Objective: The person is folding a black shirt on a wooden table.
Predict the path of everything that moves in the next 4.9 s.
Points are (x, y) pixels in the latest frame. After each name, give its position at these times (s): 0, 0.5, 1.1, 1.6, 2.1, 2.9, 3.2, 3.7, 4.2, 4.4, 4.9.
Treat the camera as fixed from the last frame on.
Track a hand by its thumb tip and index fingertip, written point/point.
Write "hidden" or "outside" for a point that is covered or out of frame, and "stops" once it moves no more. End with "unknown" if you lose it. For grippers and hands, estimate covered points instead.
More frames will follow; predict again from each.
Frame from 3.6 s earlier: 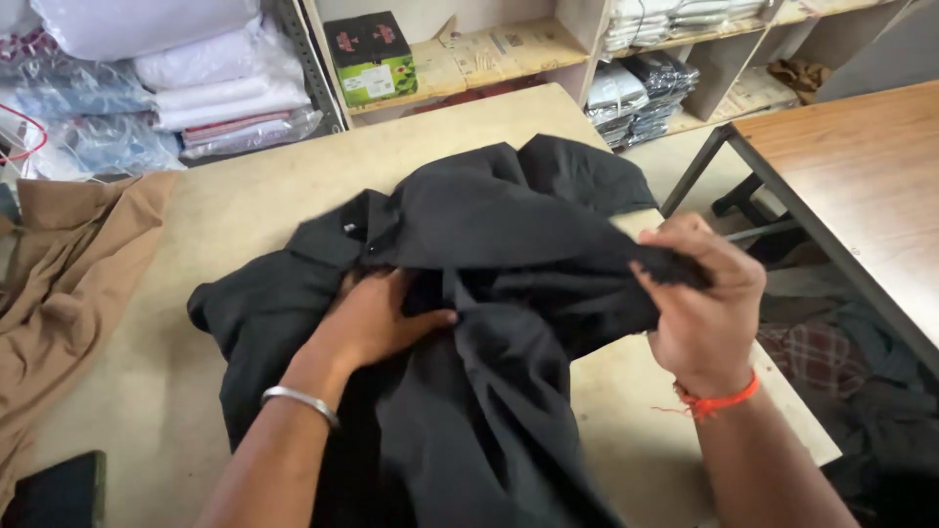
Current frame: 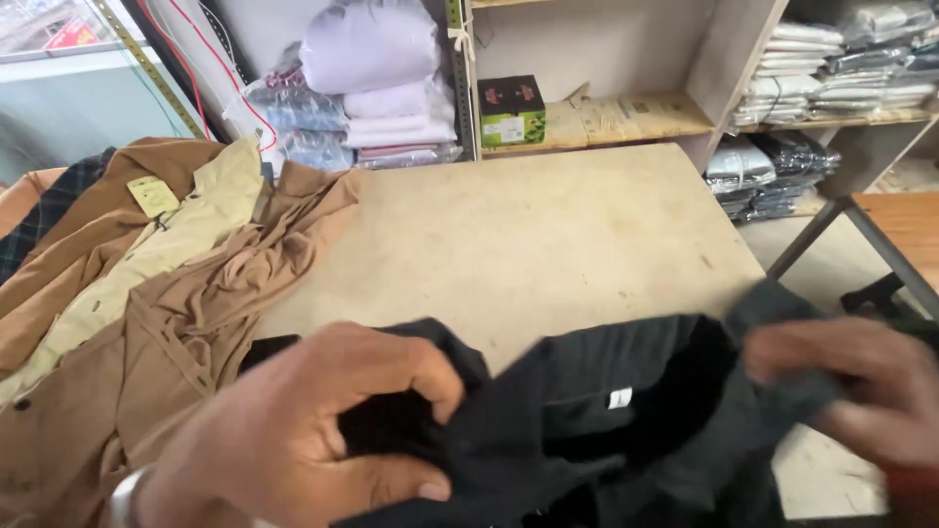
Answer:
black button-up shirt: (602, 455) (578, 395) (548, 317) (560, 357) (546, 309) (547, 327) (549, 333) (542, 318) stops

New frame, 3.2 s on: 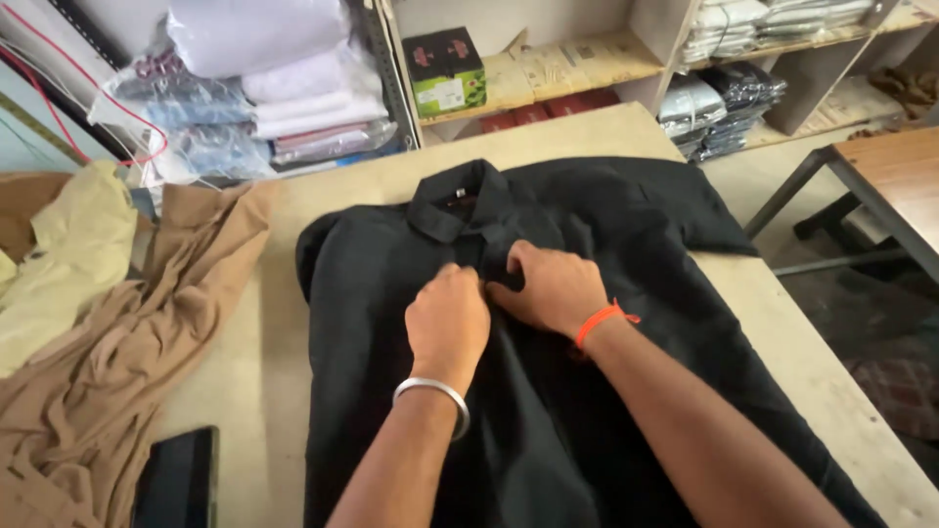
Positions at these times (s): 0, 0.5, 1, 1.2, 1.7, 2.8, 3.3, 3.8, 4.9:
black button-up shirt: (514, 359) (503, 342) (510, 340) (504, 343) (509, 346) stops
left hand: (478, 280)/(474, 288) (469, 267)/(471, 259) (474, 268)/(474, 257) (474, 266)/(474, 252) (478, 264)/(483, 245) (485, 262)/(489, 245) (483, 261)/(485, 248) (477, 269)/(475, 262) (475, 261)/(475, 249)
right hand: (492, 283)/(519, 265) (496, 268)/(517, 264) (496, 265)/(518, 262) (496, 266)/(516, 264) (522, 255)/(523, 258) (501, 261)/(504, 261) (496, 262)/(500, 262) (496, 265)/(507, 264) (503, 259)/(500, 265)

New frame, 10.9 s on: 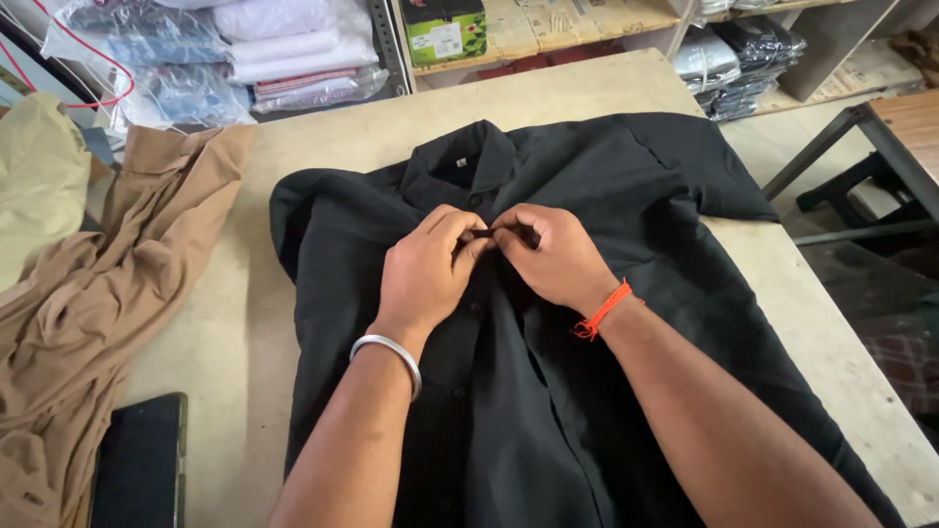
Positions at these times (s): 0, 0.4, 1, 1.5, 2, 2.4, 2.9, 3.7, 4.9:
black button-up shirt: (511, 334) (511, 335) (507, 333) (512, 334) (513, 334) (511, 336) (512, 336) (510, 350) outside
left hand: (486, 239)/(478, 226) (490, 243)/(479, 232) (491, 237)/(476, 229) (481, 230)/(473, 225) (478, 232)/(479, 224) (492, 235)/(484, 227) (485, 246)/(484, 221) (356, 235)/(298, 197) (405, 522)/(360, 425)
right hand: (501, 235)/(495, 235) (504, 238)/(499, 238) (501, 235)/(496, 235) (503, 234)/(502, 236) (495, 237)/(492, 232) (497, 239)/(499, 238) (496, 240)/(497, 244) (532, 220)/(556, 167) (696, 432)/(729, 345)

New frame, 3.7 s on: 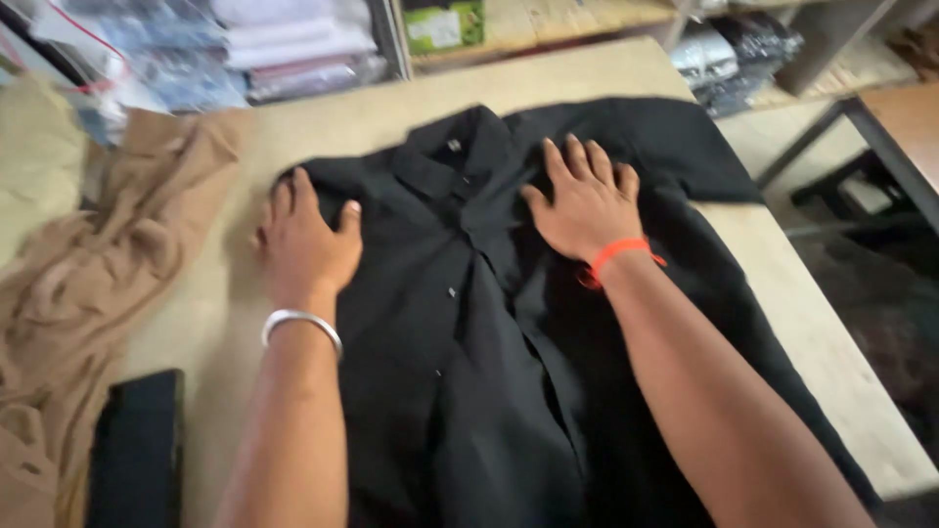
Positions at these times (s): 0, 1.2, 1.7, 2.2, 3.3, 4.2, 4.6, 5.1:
black button-up shirt: (506, 323) outside outside (567, 455) (523, 336) (501, 328) stops
left hand: (357, 208)/(299, 170) (405, 475)/(361, 386) outside (87, 436)/(40, 412) (449, 243)/(429, 189) (461, 298)/(463, 290) stops
right hand: (530, 195)/(554, 142) (684, 396)/(717, 312) (866, 413)/(871, 389) unknown

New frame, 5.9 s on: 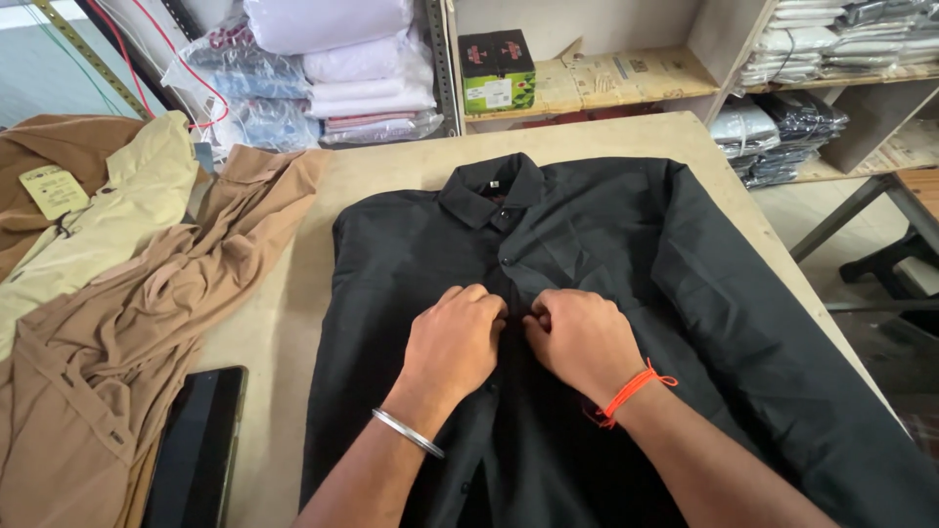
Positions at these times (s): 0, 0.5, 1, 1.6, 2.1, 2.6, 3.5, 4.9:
left hand: (498, 323)/(499, 317) (498, 326)/(495, 315) (499, 323)/(498, 317) (502, 325)/(503, 319) (502, 316)/(503, 309) (506, 313)/(507, 311) (509, 317)/(515, 299) (519, 322)/(525, 296)

